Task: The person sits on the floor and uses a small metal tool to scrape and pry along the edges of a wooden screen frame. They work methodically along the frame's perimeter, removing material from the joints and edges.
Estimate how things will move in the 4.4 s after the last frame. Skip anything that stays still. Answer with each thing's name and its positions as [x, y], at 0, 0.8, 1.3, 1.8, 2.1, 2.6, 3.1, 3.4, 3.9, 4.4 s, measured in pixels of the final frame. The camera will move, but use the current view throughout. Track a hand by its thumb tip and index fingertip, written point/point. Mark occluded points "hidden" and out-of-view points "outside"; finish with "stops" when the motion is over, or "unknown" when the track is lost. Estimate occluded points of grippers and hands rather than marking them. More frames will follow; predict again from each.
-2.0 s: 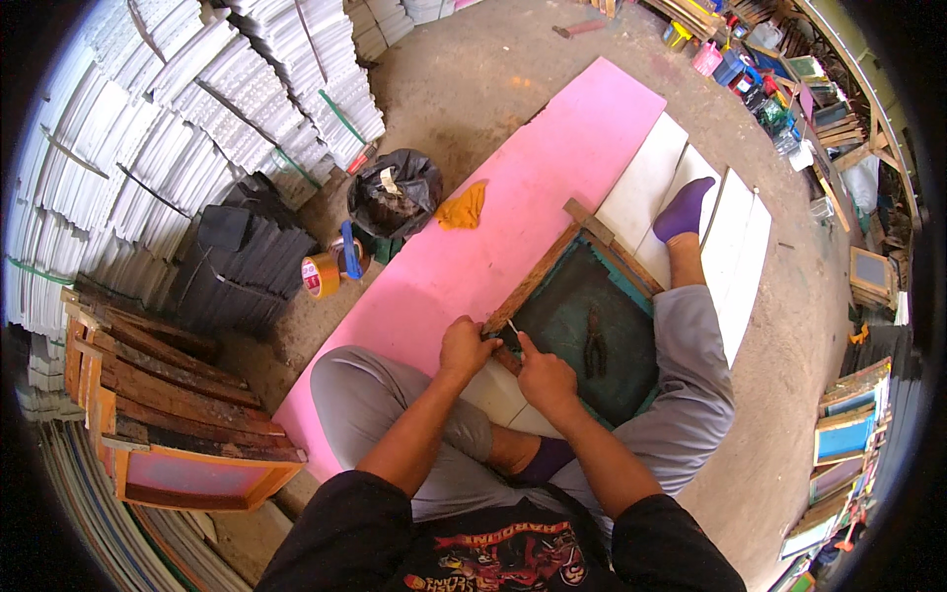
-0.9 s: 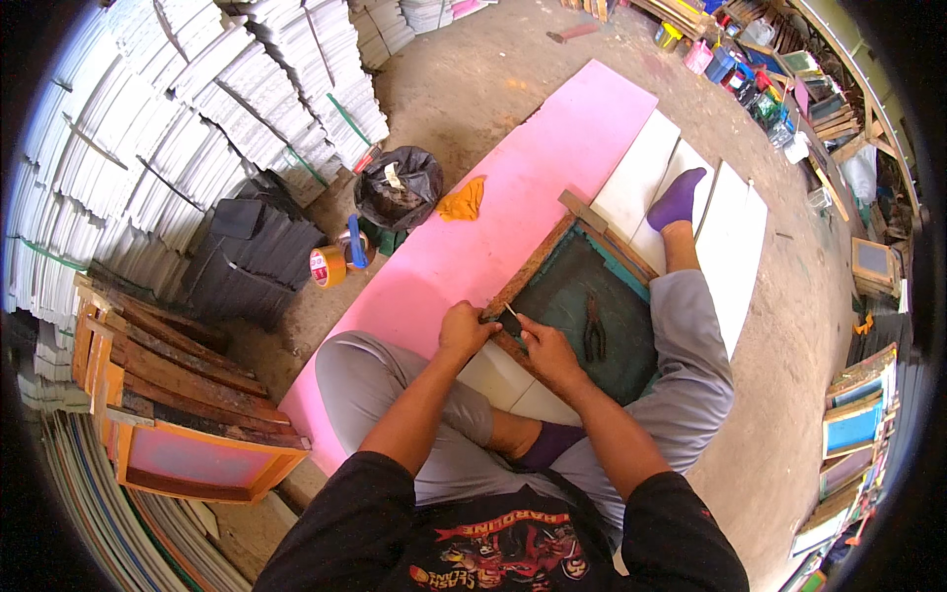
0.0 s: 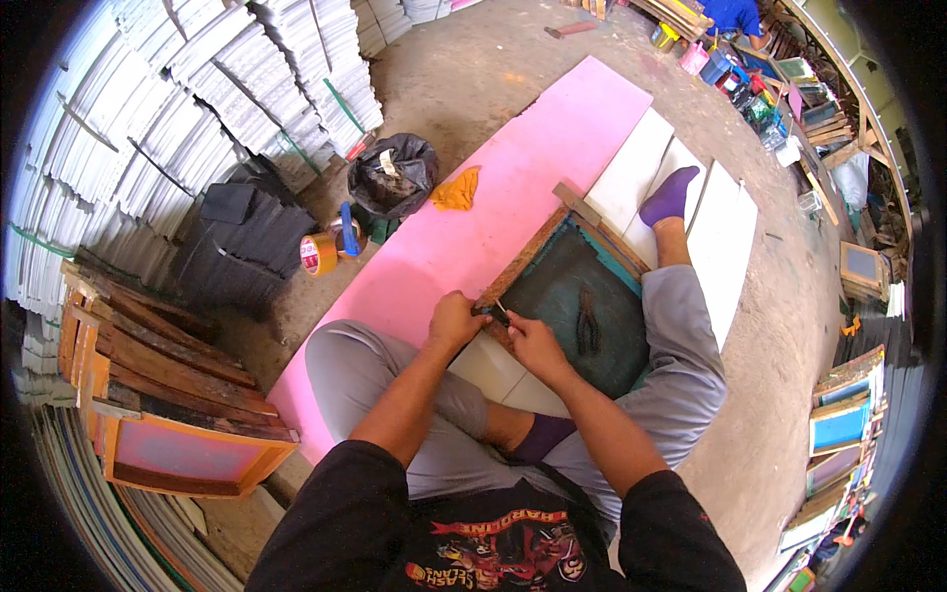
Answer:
right hand: [513, 328]/[512, 308] [510, 327]/[509, 305] [513, 318]/[504, 308] [506, 340]/[504, 320] [498, 342]/[502, 321] [498, 338]/[498, 316] [497, 344]/[499, 322] [496, 336]/[496, 317] [504, 327]/[497, 314] [508, 337]/[507, 316]

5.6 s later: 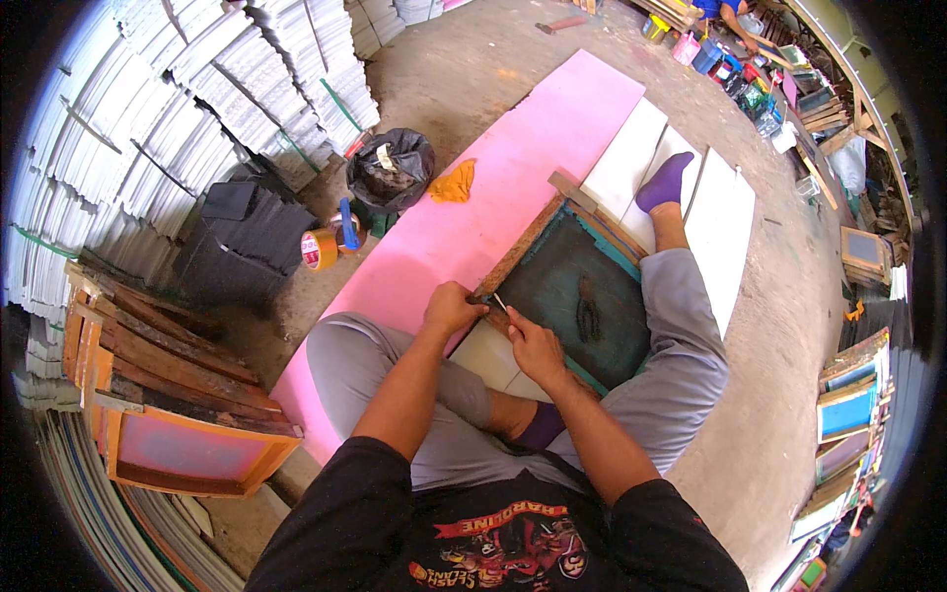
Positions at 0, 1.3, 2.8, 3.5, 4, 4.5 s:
wooden screen frame with dark teal mesh: [571, 290] [574, 289] [568, 291] [591, 300] stops
red-handled screwdriver: [505, 306] [500, 305] [497, 313] [532, 311] [610, 307] [663, 335]
left hand: [485, 310]/[470, 304] [486, 308]/[468, 303] [482, 310]/[465, 304] [497, 294]/[477, 290] [512, 282]/[495, 261] [501, 270]/[486, 260]
right hand: [510, 325]/[509, 306] [501, 322]/[499, 301] [504, 311]/[500, 300] [527, 325]/[544, 316] [593, 326]/[606, 317] [643, 343]/[655, 338]

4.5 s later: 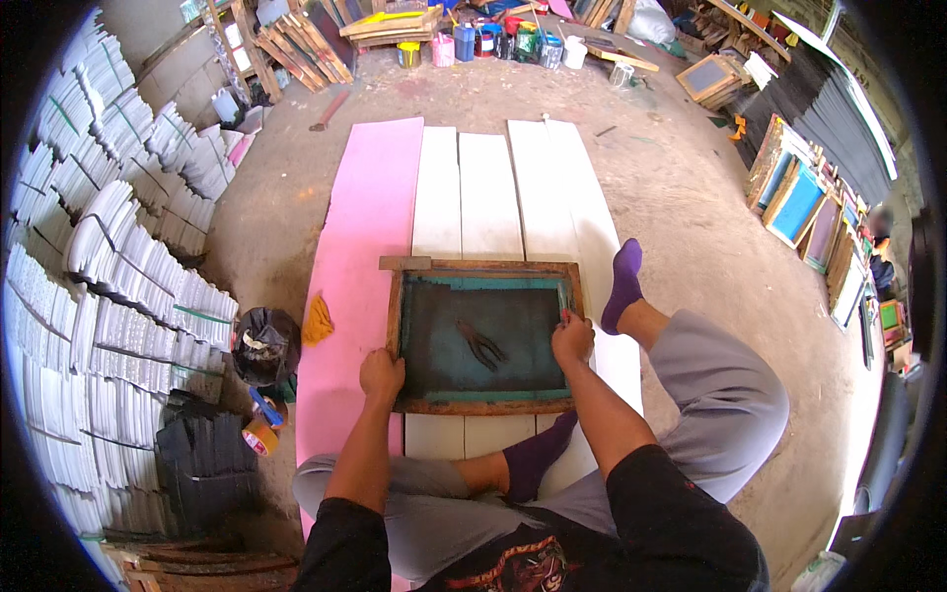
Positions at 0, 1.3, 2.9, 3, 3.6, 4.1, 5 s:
wooden screen frame with dark teal mesh: [485, 336] [460, 314] [462, 287] [462, 287] [467, 290] stops
red-handled screwdriver: [565, 311] [549, 293] [340, 352] stops
dark metal pliers: [479, 345] [479, 345] [479, 345] [479, 345] [479, 345] [479, 345] [489, 306]
left hand: [401, 361]/[386, 362] [403, 397]/[405, 374] [343, 353]/[344, 353] [341, 351]/[342, 351] [411, 366]/[393, 363] [453, 387]/[437, 365] [480, 396]/[470, 382]
right hand: [560, 326]/[569, 313] [537, 306]/[550, 293] [364, 370]/[369, 354] [366, 371]/[371, 354] [490, 380]/[506, 361] [496, 363]/[501, 343] [491, 312]/[493, 306]

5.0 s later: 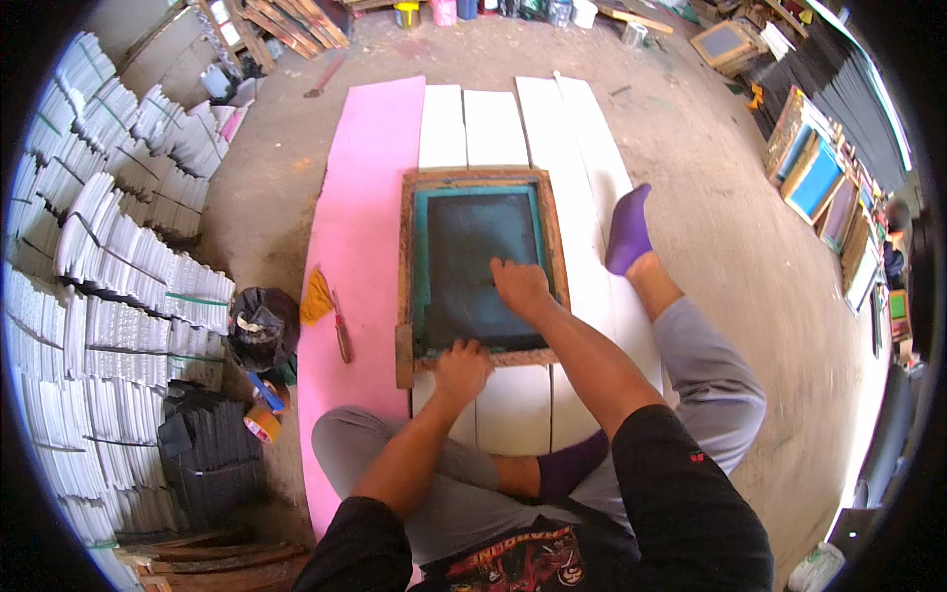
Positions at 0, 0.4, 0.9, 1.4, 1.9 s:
dark metal pliers: [500, 277] [585, 347] [572, 370] [580, 368] [570, 354]
left hand: [491, 373]/[481, 357] [481, 355]/[474, 342] [543, 379]/[552, 343] [548, 376]/[556, 338] [539, 383]/[542, 348]
right hand: [502, 282]/[504, 275] [568, 342]/[569, 348] [557, 374]/[562, 381] [564, 373]/[572, 378] [563, 368]/[572, 367]

